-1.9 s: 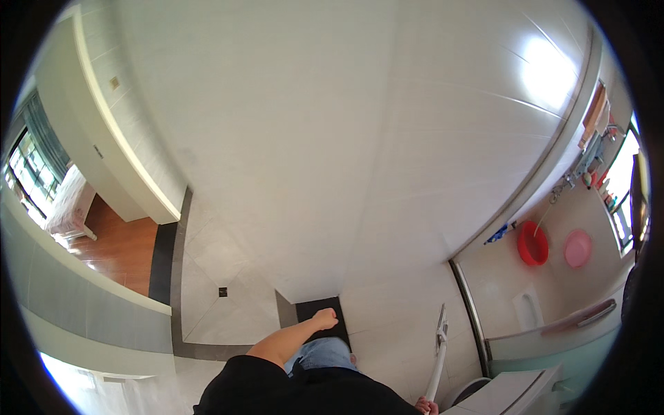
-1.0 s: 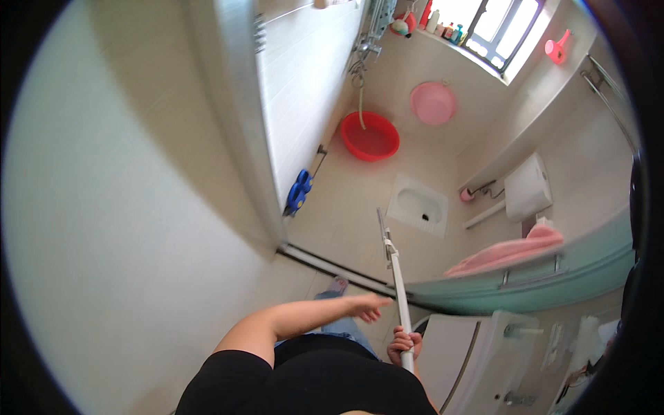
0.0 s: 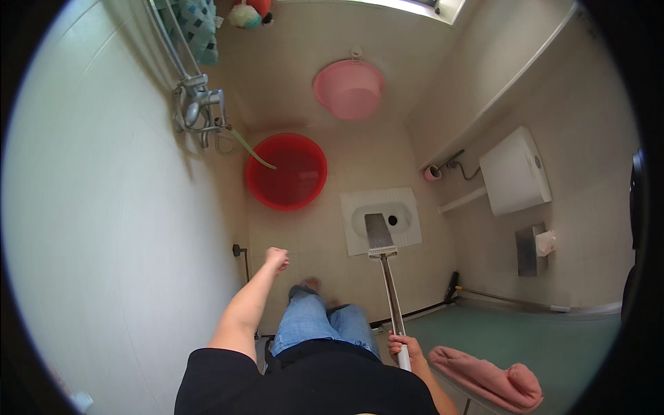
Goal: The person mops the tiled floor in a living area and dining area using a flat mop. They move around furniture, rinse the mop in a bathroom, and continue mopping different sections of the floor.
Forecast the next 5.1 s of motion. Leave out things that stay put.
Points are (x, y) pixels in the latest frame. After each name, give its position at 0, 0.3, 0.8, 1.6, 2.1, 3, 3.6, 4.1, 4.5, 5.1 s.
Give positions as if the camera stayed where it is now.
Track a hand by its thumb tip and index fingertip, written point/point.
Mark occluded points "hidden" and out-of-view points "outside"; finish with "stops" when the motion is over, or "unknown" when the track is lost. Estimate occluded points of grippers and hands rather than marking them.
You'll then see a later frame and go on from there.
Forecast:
flat mop with metal handle: (392, 301) (392, 284) (379, 250) (377, 234) (378, 240) (378, 234) stops
green water hose: (250, 151) (250, 151) (250, 151) (250, 162) (265, 165) stops
left hand: (286, 251)/(286, 254) (266, 220)/(267, 221) (233, 121)/(229, 121) (253, 162)/(251, 160) stops
right hand: (395, 336)/(392, 333) (398, 314)/(394, 310) (385, 276)/(380, 273) (373, 251)/(371, 252) (372, 246)/(373, 248) (372, 243)/(376, 243) stops

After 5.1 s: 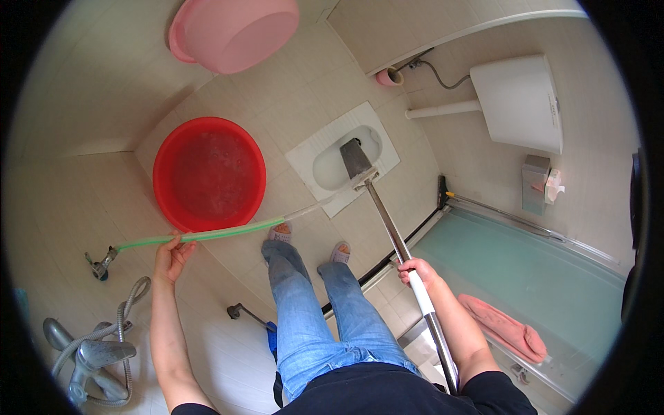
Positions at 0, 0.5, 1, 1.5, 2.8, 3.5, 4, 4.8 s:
green water hose: (199, 237) (198, 231) (198, 236) (196, 228) (199, 231) (199, 236) (198, 235) (151, 220)
left hand: (176, 237)/(178, 231) (179, 232)/(180, 228) (180, 235)/(181, 230) (179, 229)/(179, 225) (179, 232)/(180, 227) (179, 234)/(180, 230) (179, 234)/(180, 230) (108, 231)/(86, 234)
right hand: (402, 267)/(400, 262) (403, 269)/(411, 255) (410, 259)/(398, 252) (411, 253)/(398, 248) (408, 273)/(416, 257) (411, 277)/(416, 261) (409, 276)/(416, 261) (401, 295)/(405, 279)

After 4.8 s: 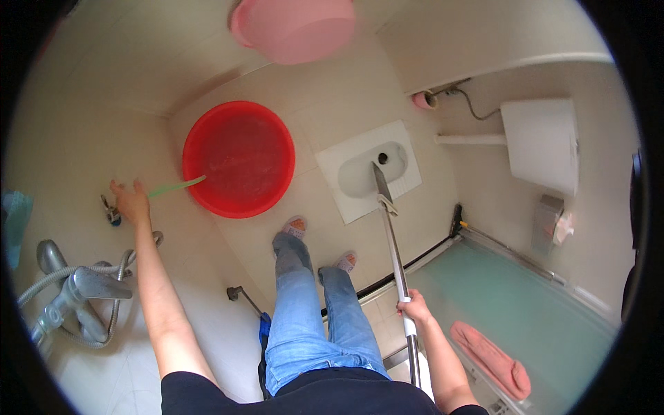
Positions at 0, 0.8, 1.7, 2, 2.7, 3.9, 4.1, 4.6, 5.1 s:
flat mop with metal handle: (398, 272) (416, 309) (415, 316) (426, 317) (442, 315) (460, 339) (515, 364) (553, 317) (589, 275)
left hand: (133, 182)/(110, 179) (395, 319)/(391, 322) (406, 265)/(403, 268) (423, 320)/(424, 322) (445, 314)/(443, 315) (420, 259)/(415, 258) (498, 324)/(508, 309) (542, 332)/(535, 326) (584, 288)/(580, 280)
right hand: (397, 306)/(405, 292) (413, 378)/(416, 379) outside (421, 402)/(426, 401) (437, 378)/(440, 375) (503, 404)/(507, 403) (521, 384)/(523, 385) (498, 365)/(502, 359) (494, 350)/(494, 347)

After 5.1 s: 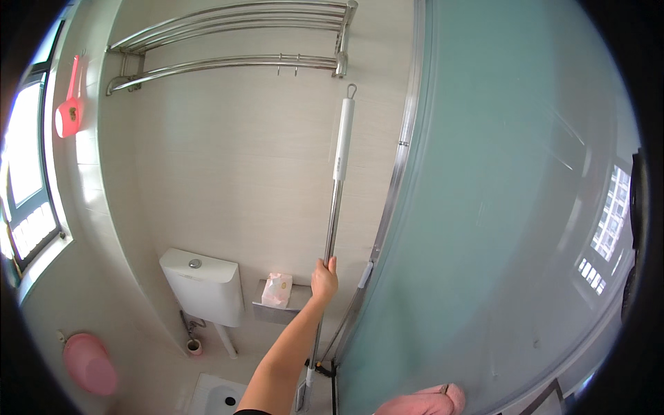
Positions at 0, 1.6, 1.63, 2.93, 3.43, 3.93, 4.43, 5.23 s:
left hand: (335, 259)/(327, 268) outside outside unknown
right hand: (403, 402)/(405, 397) outside outside outside outside outside unknown

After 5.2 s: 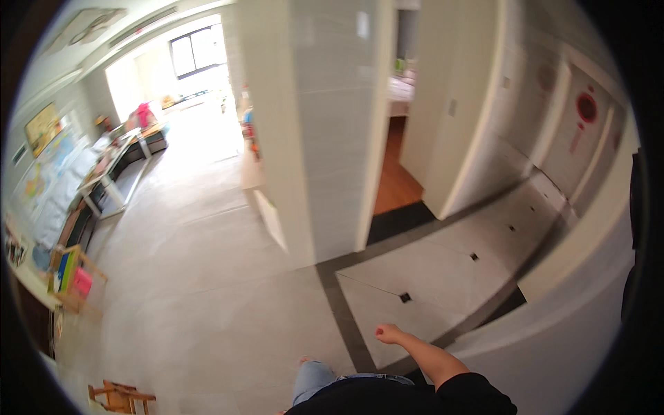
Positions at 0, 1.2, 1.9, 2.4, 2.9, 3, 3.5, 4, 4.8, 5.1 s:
left hand: (286, 406)/(287, 408) (163, 385)/(164, 385) (117, 375)/(119, 376) (81, 387)/(84, 388) unknown
right hand: (377, 336)/(376, 334) (127, 303)/(129, 304) (83, 286)/(84, 286) (65, 333)/(66, 333) (53, 337)/(54, 337) (49, 342)/(50, 343) unknown

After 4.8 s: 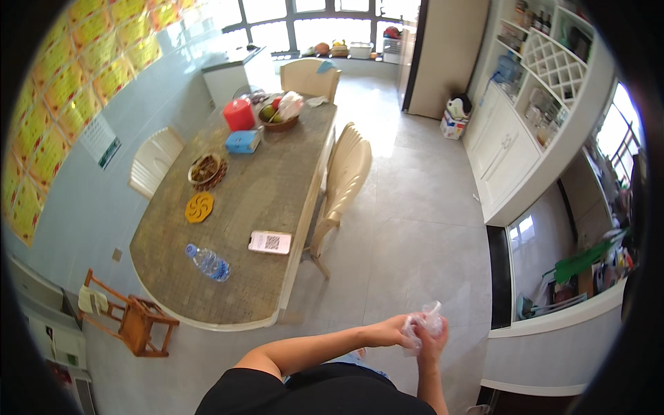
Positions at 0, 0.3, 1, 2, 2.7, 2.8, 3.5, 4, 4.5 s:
clear plastic bag with red print: (424, 326) (469, 320) (485, 174) (438, 119) (418, 118) (415, 116) (424, 122) (417, 125) (420, 126)
white paper tissue: (316, 101) (316, 101) (316, 101) (316, 101) (317, 104) (325, 111) (326, 108) (310, 127) (327, 128)
left hand: (415, 341)/(428, 325) (471, 316)/(466, 318) (486, 173)/(482, 176) (329, 110)/(323, 110) (319, 108)/(317, 105) (327, 113)/(326, 111) (327, 110)/(326, 106) (310, 130)/(309, 128) (328, 130)/(328, 128)
right hand: (421, 327)/(430, 316) (464, 322)/(469, 322) (491, 170)/(480, 166) (437, 121)/(438, 121) (418, 122)/(419, 121) (415, 120)/(416, 118) (423, 125)/(425, 124) (416, 128)/(417, 126) (420, 130)/(420, 127)

